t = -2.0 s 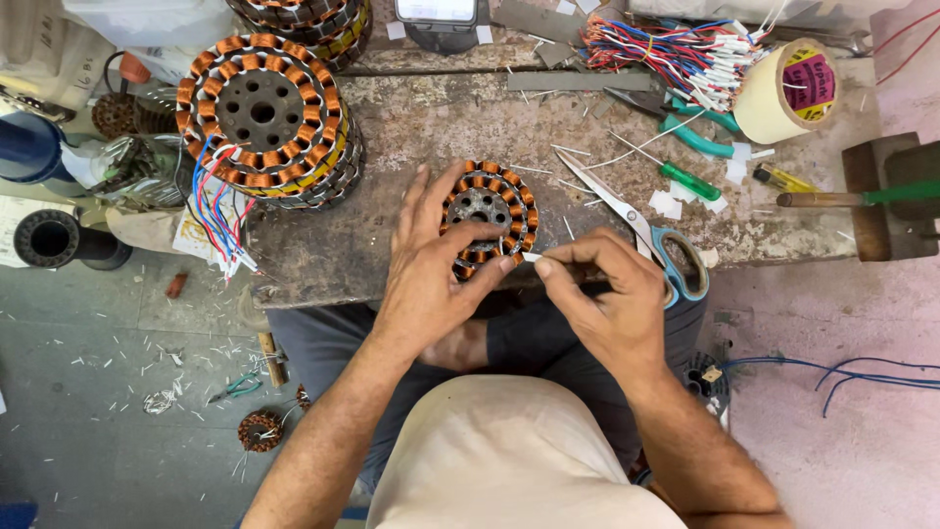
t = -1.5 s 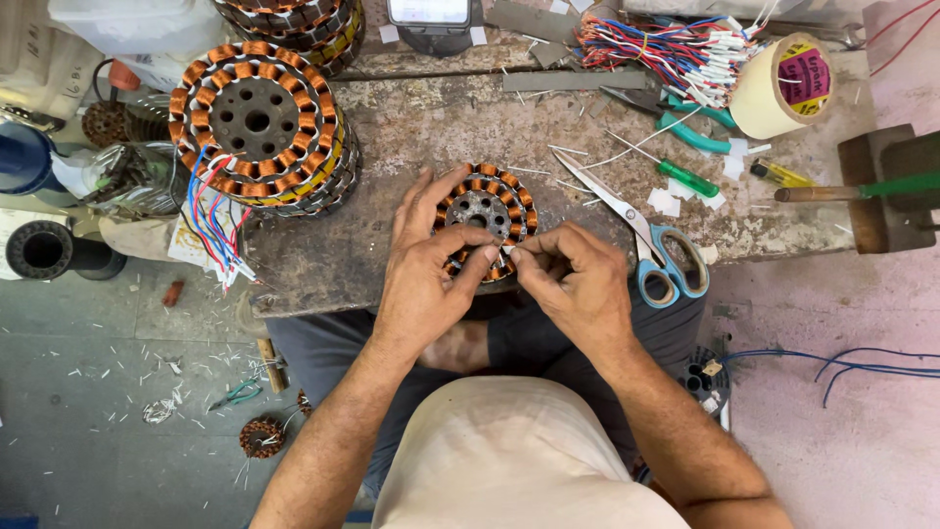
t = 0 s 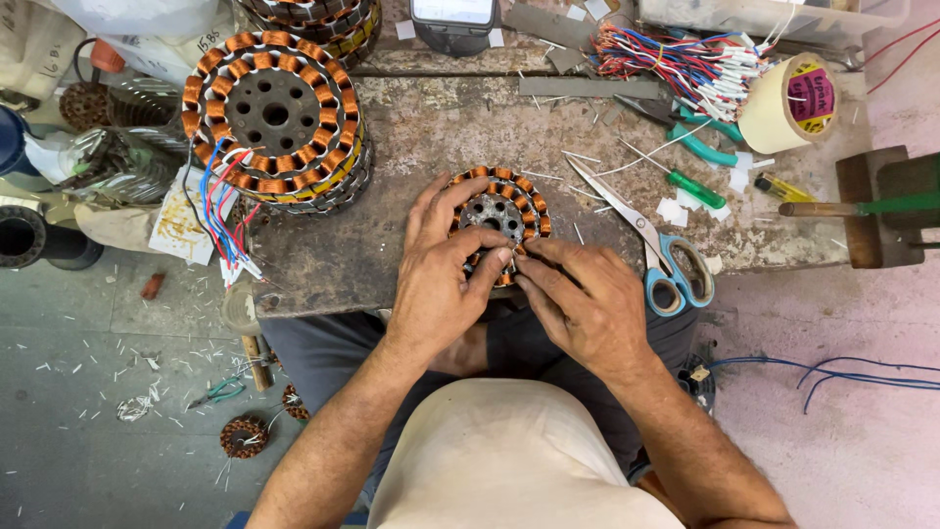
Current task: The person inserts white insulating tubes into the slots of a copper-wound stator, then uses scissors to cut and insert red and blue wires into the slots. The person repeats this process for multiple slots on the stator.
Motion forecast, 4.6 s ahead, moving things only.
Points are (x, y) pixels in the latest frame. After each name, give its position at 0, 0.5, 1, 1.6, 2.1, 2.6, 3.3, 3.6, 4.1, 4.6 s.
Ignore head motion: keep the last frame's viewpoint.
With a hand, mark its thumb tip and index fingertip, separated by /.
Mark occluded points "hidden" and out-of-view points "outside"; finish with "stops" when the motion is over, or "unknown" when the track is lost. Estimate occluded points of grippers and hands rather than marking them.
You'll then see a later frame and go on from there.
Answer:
small white insulation paper piece: hidden hidden hidden hidden hidden (579, 351) hidden hidden hidden (531, 279)
left hand: (508, 256)/(505, 245) (504, 255)/(501, 242) (518, 261)/(499, 225) (483, 293)/(467, 276) (602, 399)/(601, 372) (573, 371)/(576, 338) outside outside (597, 468)/(621, 441) (501, 275)/(508, 263)
right hand: (522, 285)/(522, 260) (534, 289)/(531, 257) (718, 247)/(746, 185) (714, 295)/(714, 261) (725, 312)/(742, 306) (584, 368)/(587, 335) (669, 496)/(686, 470) (618, 451)/(637, 429) (676, 473)/(708, 454) (542, 286)/(552, 293)

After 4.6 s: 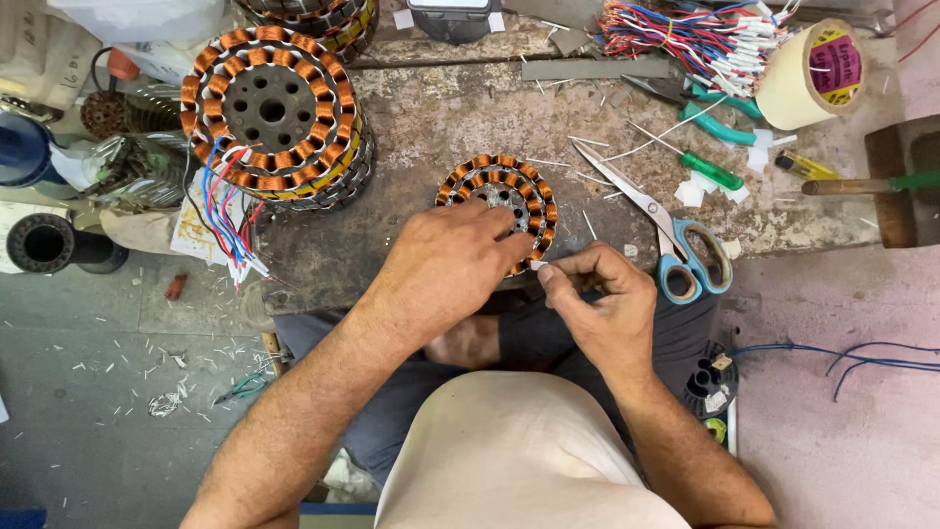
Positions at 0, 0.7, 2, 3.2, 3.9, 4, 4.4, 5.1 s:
thin white insulating tube: (589, 225) (589, 225) (589, 225) (589, 225) (589, 225) (589, 225) (591, 221) (571, 314)
left hand: (506, 262)/(513, 249) (500, 263)/(506, 252) (502, 269)/(505, 255) outside/(586, 502) (506, 292)/(432, 198) (508, 289)/(436, 186) (501, 292)/(440, 191) (571, 329)/(573, 310)
right hand: (549, 271)/(559, 278) (532, 276)/(549, 279) (528, 297)/(527, 265) (553, 326)/(556, 311) (612, 235)/(621, 218) (601, 243)/(614, 224) (605, 237)/(621, 233) (602, 316)/(619, 286)

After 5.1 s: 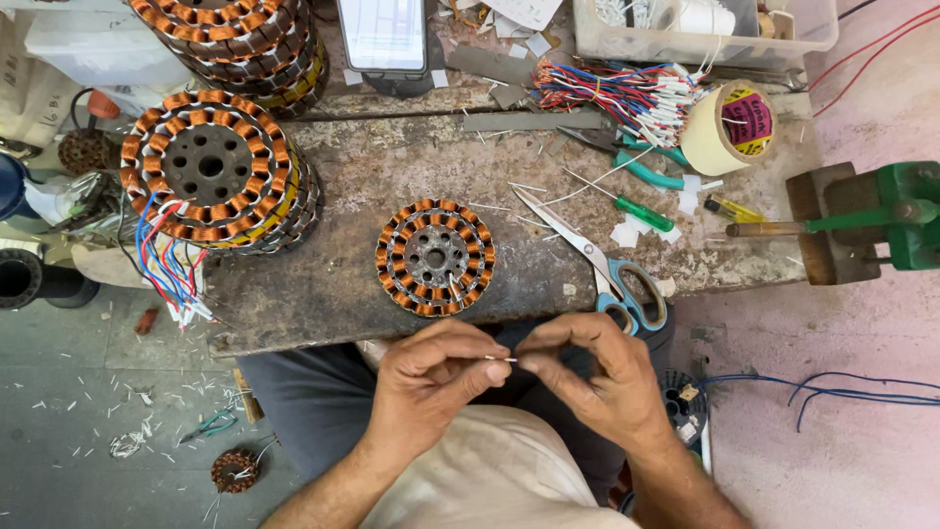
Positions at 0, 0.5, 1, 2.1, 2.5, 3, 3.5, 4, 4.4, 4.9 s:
blue-handled scissors: (599, 262) (600, 267) (552, 380) (550, 280) (549, 349) stops
thin white insulating tube: (502, 359) (484, 325) (523, 324) (410, 320) (439, 342) (504, 319) (504, 318) hidden hidden hidden
left hand: (500, 374)/(502, 355) (480, 337)/(480, 320) (512, 343)/(507, 327) (411, 340)/(403, 323) (435, 361)/(429, 344) (450, 334)/(428, 312) (451, 317)/(439, 306) (464, 397)/(458, 380) (439, 372)/(430, 355) (462, 281)/(463, 265)
right hand: (533, 360)/(547, 331) (617, 326)/(616, 274) (554, 474)/(543, 352) (560, 361)/(553, 270) (507, 361)/(501, 314) (503, 337)/(508, 312) (504, 335)/(510, 310) (441, 311)/(443, 284) (434, 294)/(440, 282) (454, 266)/(469, 253)

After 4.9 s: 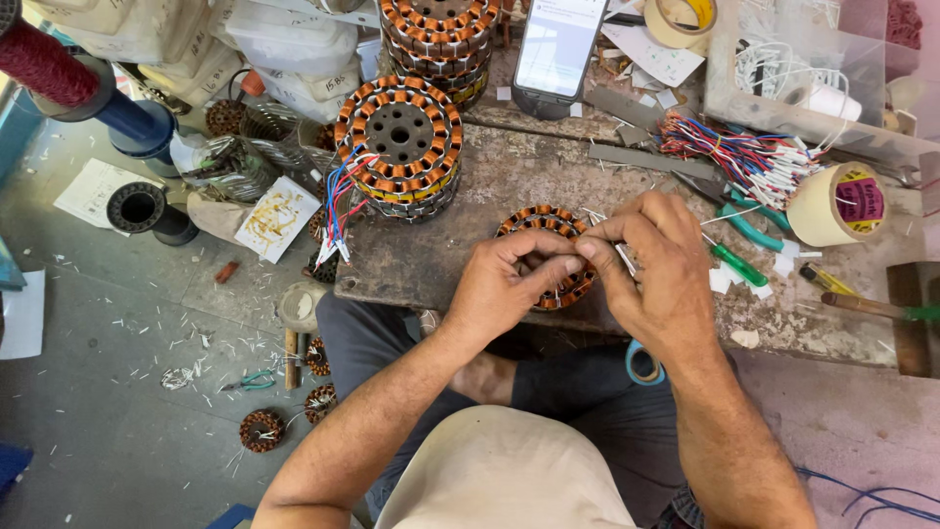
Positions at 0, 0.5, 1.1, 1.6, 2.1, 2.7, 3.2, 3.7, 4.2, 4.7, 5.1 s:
thin white insulating tube: hidden (607, 225) (593, 232) (591, 235) (585, 248) (566, 251) (581, 251) stops
left hand: (575, 266)/(577, 253) (574, 259)/(574, 253) (575, 261)/(574, 257) (576, 259)/(575, 255) (570, 275)/(566, 265) (560, 275)/(558, 241) (569, 269)/(569, 259) (565, 273)/(562, 263) (566, 277)/(562, 254) (569, 273)/(563, 263) (566, 276)/(560, 268)
right hand: (582, 246)/(597, 238) (601, 242)/(607, 204) (598, 243)/(601, 211) (594, 246)/(596, 216) (593, 249)/(613, 205) (570, 263)/(621, 184) (585, 254)/(664, 173) (577, 260)/(651, 178) (578, 260)/(659, 180) stops

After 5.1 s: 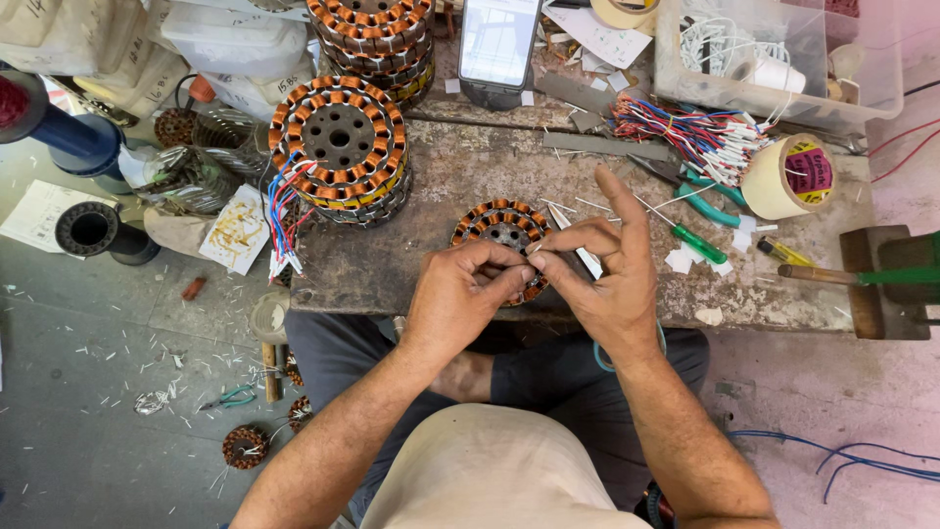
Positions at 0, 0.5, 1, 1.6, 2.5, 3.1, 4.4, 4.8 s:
left hand: (525, 274)/(519, 266) (531, 271)/(527, 261) (526, 273)/(521, 266) (518, 275)/(515, 259) (523, 266)/(520, 252) (516, 260)/(516, 246) (530, 308)/(516, 278) (522, 300)/(519, 284)
right hand: (536, 259)/(606, 171) (543, 255)/(621, 167) (537, 259)/(608, 171) (529, 266)/(594, 177) (515, 286)/(560, 199) (517, 287)/(557, 195) (656, 251)/(658, 235) (612, 242)/(624, 234)

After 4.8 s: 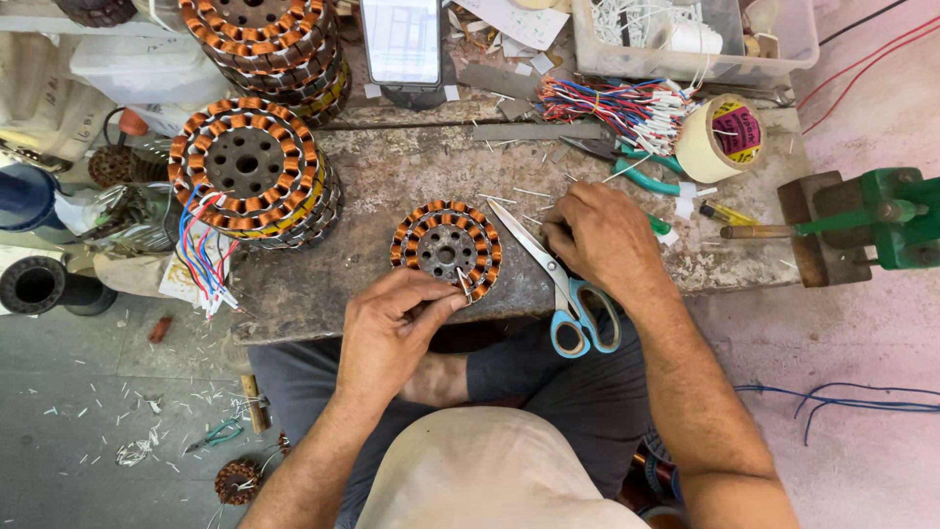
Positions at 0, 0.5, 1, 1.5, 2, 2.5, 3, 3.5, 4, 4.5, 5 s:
thin white insulating tube: (561, 242) (559, 250) (508, 260) (515, 248) (523, 236) (504, 270) (499, 273) (493, 275) (471, 279) hidden hidden
left hand: (460, 305)/(455, 289) (462, 285)/(462, 275) (477, 288)/(473, 274) (478, 300)/(474, 287) (481, 297)/(474, 285) (479, 297)/(473, 285) (478, 298)/(472, 286) (477, 305)/(469, 282) (470, 303)/(462, 285) (444, 313)/(448, 266) (449, 288)/(445, 272)
right hand: (551, 230)/(561, 221) (567, 240)/(572, 202) (511, 284)/(506, 277) (489, 296)/(491, 280) (511, 273)/(519, 245) (499, 280)/(506, 243) (495, 283)/(501, 248) (487, 288)/(495, 253) (469, 289)/(474, 251) (460, 294)/(475, 221) (449, 302)/(454, 223)

